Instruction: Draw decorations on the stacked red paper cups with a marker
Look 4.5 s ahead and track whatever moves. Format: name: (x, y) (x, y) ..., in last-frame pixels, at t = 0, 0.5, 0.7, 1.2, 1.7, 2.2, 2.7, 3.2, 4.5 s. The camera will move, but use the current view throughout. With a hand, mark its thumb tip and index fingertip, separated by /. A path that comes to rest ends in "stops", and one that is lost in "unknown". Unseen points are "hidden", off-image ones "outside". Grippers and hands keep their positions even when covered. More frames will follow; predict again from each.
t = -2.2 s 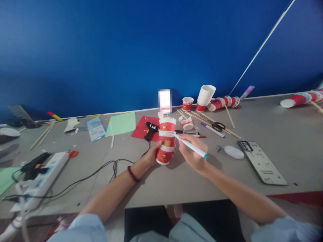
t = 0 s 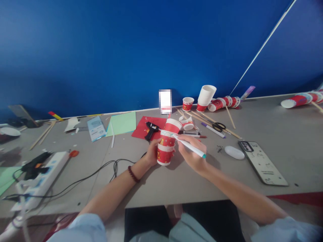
left hand: (162, 139)/(172, 144) (161, 139)/(172, 144) (161, 139)/(172, 144) (159, 138)/(171, 142) (158, 138)/(170, 142) (157, 134)/(169, 141) stops

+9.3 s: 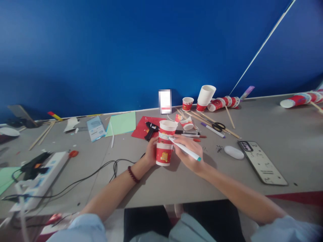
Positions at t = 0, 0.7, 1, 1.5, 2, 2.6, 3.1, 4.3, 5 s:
stacked red and white paper cups: (165, 143) (165, 143) (165, 143) (164, 142) (164, 142) (167, 140) (171, 141) (170, 138) (169, 138)
white marker with teal end: (185, 149) (187, 149) (188, 149) (193, 148) (191, 147) (193, 142) (196, 142) (191, 144) (190, 143)
left hand: (160, 137)/(168, 138) (160, 137)/(168, 139) (159, 137)/(168, 139) (159, 135)/(169, 137) (159, 135)/(169, 138) (167, 143)/(171, 138) (167, 142)/(170, 134) (173, 146)/(164, 129) (173, 146)/(163, 128)
right hand: (177, 145)/(173, 142) (178, 144)/(176, 142) (179, 145)/(176, 142) (182, 143)/(180, 142) (180, 142)/(178, 141) (182, 139)/(179, 135) (183, 138)/(183, 136) (179, 141)/(178, 143) (179, 141)/(178, 142)

